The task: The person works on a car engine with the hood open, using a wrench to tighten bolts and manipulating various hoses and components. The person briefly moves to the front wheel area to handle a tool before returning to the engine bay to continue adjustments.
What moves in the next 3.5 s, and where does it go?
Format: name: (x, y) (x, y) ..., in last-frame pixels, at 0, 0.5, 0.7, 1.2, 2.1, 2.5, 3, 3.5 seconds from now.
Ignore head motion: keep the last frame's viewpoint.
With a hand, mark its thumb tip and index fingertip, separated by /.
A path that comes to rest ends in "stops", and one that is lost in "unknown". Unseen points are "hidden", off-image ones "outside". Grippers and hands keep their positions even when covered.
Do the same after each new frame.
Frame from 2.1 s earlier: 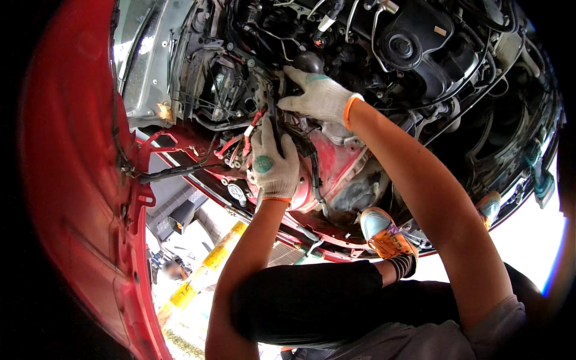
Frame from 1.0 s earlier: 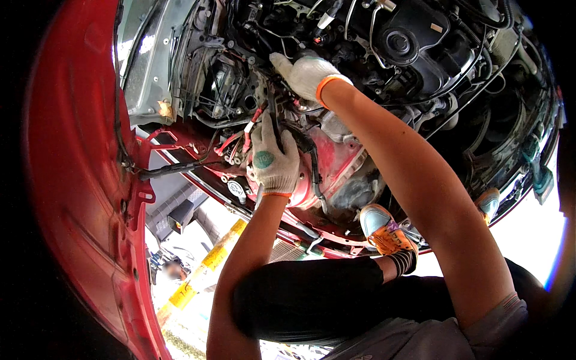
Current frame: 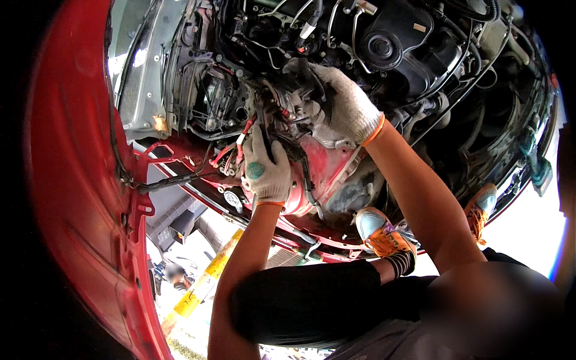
left hand: (275, 143)/(255, 127) (274, 144)/(255, 126) (273, 143)/(252, 125) (275, 149)/(246, 130) (265, 145)/(242, 127) (270, 145)/(249, 125) stops
right hand: (317, 69)/(294, 73) (323, 72)/(297, 63) (319, 85)/(309, 81) (325, 144)/(327, 133) (315, 143)/(316, 123) (310, 121)/(315, 98) (311, 111)/(306, 87) (317, 93)/(308, 80)

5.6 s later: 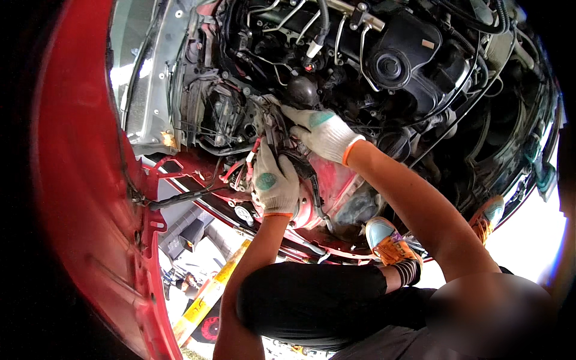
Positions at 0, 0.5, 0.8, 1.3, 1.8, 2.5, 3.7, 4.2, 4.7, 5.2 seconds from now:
engine wiring harness with silver heat sleeve: hidden hidden hidden hidden hidden hidden hidden (335, 179) (319, 166) (318, 165)
left hand: (282, 157)/(261, 140) (281, 156)/(261, 141) (278, 152)/(260, 139) (288, 112)/(249, 120) (288, 108)/(261, 115) (345, 45)/(332, 27) (456, 129)/(459, 110) (387, 93)/(399, 83) (335, 151)/(339, 137) (310, 134)/(316, 119)
right hand: (297, 129)/(288, 110) (305, 112)/(286, 93) (420, 15)/(404, 3) (537, 105)/(530, 94) unknown

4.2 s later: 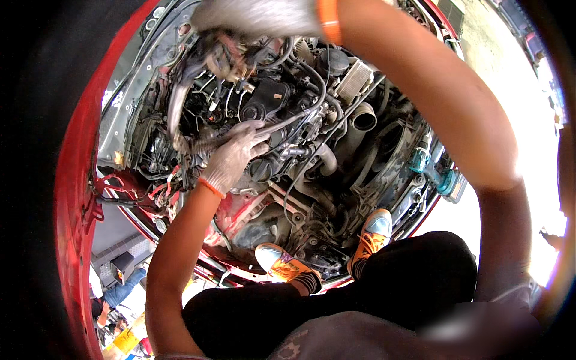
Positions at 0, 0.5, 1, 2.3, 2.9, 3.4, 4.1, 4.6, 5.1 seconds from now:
engine wiring harness with silver heat sleeve: (184, 144) (204, 174) (197, 164) (242, 179) (256, 198) (270, 184) (280, 190) (273, 188) (274, 186)
left hand: (244, 128)/(257, 123) (219, 170)/(223, 162) (203, 157)/(210, 149) (221, 156)/(215, 153) (243, 172)/(249, 177) (247, 177)/(248, 168) (261, 184)/(255, 177) (246, 181)/(238, 170) (231, 167)/(230, 167)
right hand: (224, 24)/(216, 15) (276, 84)/(270, 80) (321, 93)/(316, 94) (327, 158)/(316, 146) (331, 122)/(335, 121) (330, 120)/(333, 120) (325, 121)/(325, 114) (324, 123)/(328, 116) (330, 127)/(331, 121)

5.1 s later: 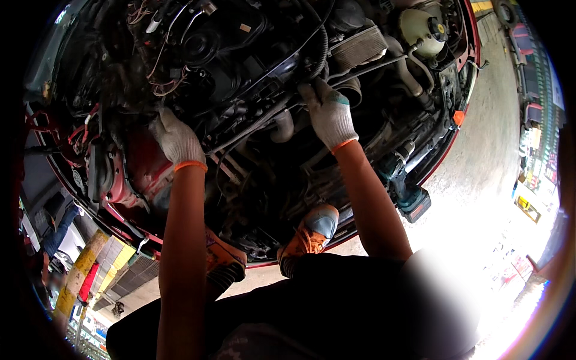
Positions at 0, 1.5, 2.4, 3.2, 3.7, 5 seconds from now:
engine wiring harness with silver heat sleeve: (207, 151) (215, 154) (219, 150) (215, 148) (218, 149) (230, 124)
left hand: (161, 110)/(163, 108) (216, 153)/(211, 142) (214, 144)/(218, 138) (210, 142)/(215, 139) (217, 143)/(220, 140) (237, 135)/(240, 128)
right hand: (305, 90)/(308, 82) (239, 150)/(240, 144) (248, 203)/(246, 194) (249, 203)/(251, 196) (256, 201)/(256, 194) outside

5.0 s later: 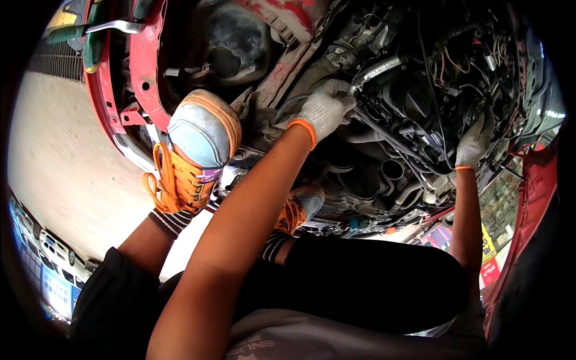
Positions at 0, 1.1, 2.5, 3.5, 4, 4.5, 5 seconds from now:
engine wiring harness with silver heat sleeve: (358, 85) (360, 78) (361, 88) (356, 77) (361, 70) (378, 64) (343, 47)
left hand: (353, 99)/(351, 93) (357, 91)/(351, 83) (358, 103)/(361, 98) (390, 45)/(383, 27) (386, 42)/(380, 24) (382, 11)/(385, 4) outside

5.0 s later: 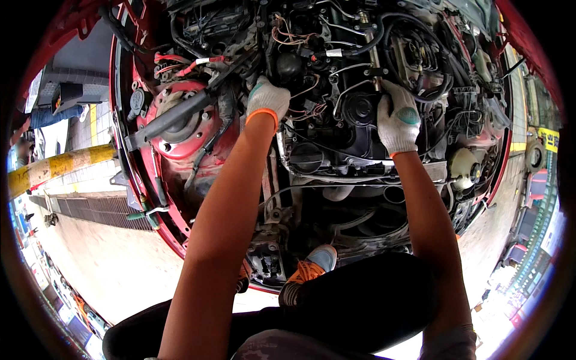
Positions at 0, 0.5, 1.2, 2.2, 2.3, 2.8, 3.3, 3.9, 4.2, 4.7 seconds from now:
engine wiring harness with silver heat sleeve: (282, 148) (282, 149) (280, 151) (279, 154) (287, 159) (285, 160) (281, 158) (286, 159) stops
left hand: (274, 95)/(270, 88) (278, 101)/(274, 89) (266, 102)/(270, 92) (279, 110)/(269, 101) (282, 111)/(271, 98) (283, 104)/(276, 102) (273, 100)/(267, 99) (281, 105)/(276, 106) stops
right hand: (387, 96)/(384, 82) (391, 100)/(389, 86) (392, 100)/(390, 87) (390, 99)/(387, 85) (392, 102)/(390, 88) (392, 101)/(390, 88) (388, 98)/(386, 85) (395, 102)/(391, 89) stops

